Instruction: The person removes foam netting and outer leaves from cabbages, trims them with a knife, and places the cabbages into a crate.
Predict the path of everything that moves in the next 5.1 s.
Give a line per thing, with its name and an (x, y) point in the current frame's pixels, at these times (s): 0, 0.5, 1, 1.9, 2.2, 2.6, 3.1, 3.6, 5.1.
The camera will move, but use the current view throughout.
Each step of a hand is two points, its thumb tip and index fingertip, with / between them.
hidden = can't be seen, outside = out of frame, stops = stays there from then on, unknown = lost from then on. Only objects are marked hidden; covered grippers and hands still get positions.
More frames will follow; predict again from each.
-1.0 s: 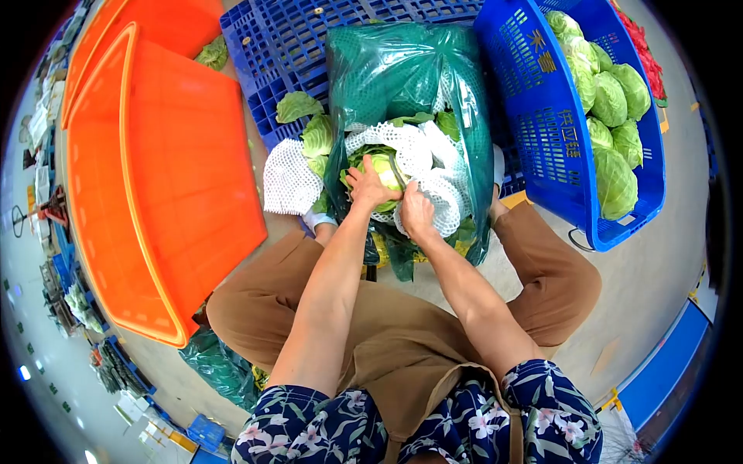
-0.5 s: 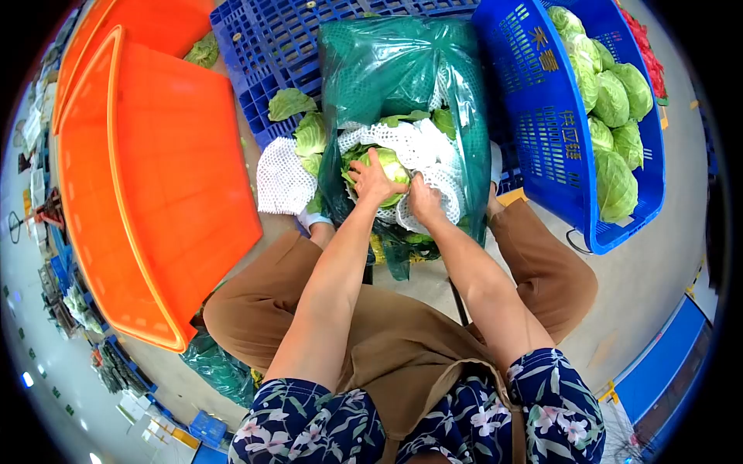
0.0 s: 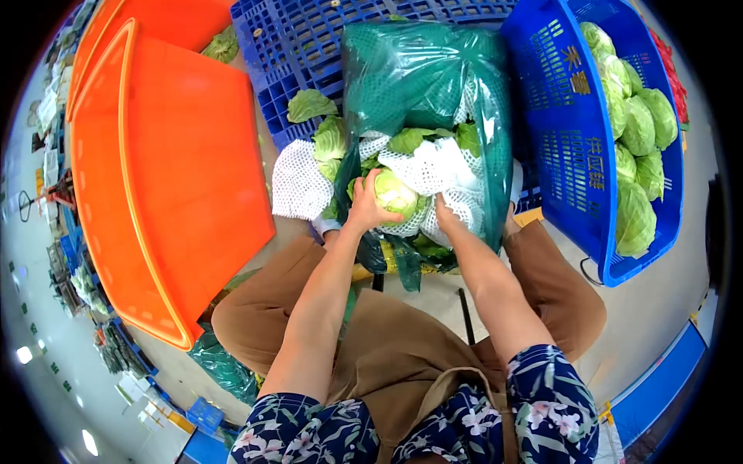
green cabbage: (390, 195) (393, 208) (399, 210) (398, 190) (398, 214) (396, 216) (404, 215) (454, 239) (542, 199)
curved knife with wooden handle: (416, 204) (417, 211) (417, 194) (438, 210) (434, 212) (435, 226) (447, 250) hidden (517, 311)
loose outer cabbage leaves: hidden hidden hidden hidden hidden hidden hidden (382, 298) (411, 275)
left hand: (398, 216)/(378, 167) (401, 243)/(375, 208) (378, 196)/(367, 202) (409, 199)/(377, 176) (408, 221)/(381, 189) (398, 223)/(378, 197) (370, 217)/(395, 216) (483, 347)/(490, 311) (450, 304)/(427, 299)
right hand: (428, 201)/(435, 196) (413, 235)/(416, 223) (406, 213)/(412, 188) (428, 203)/(429, 192) (429, 201)/(429, 191) (426, 211)/(425, 211) (439, 219)/(426, 223) (496, 287)/(463, 268) (575, 295)/(561, 261)

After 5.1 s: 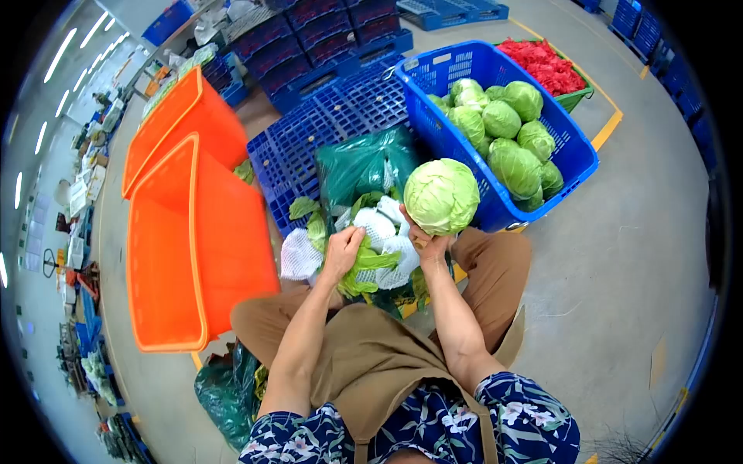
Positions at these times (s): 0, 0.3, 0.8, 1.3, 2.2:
green cabbage: (441, 197) (501, 139) (525, 126) stops
curved knife with wooden handle: (420, 238) (481, 186) (411, 206) (447, 191) (409, 218)
white foam net: (376, 225) (376, 225) (376, 225) (367, 231) (346, 214)
loose outer cabbage leaves: (365, 266) (365, 250) (344, 255) stops
green plastic cabbage bag: (368, 172) (368, 172) (368, 172) (370, 178) (357, 162)
left hand: (362, 230)/(355, 241) (373, 227)/(369, 232) (397, 226)/(395, 208) (389, 247)/(391, 232) (387, 213)/(375, 200)
right hand: (453, 209)/(424, 193) (517, 164)/(485, 139) (402, 191)/(397, 185) (439, 199)/(442, 198) (406, 198)/(404, 193)

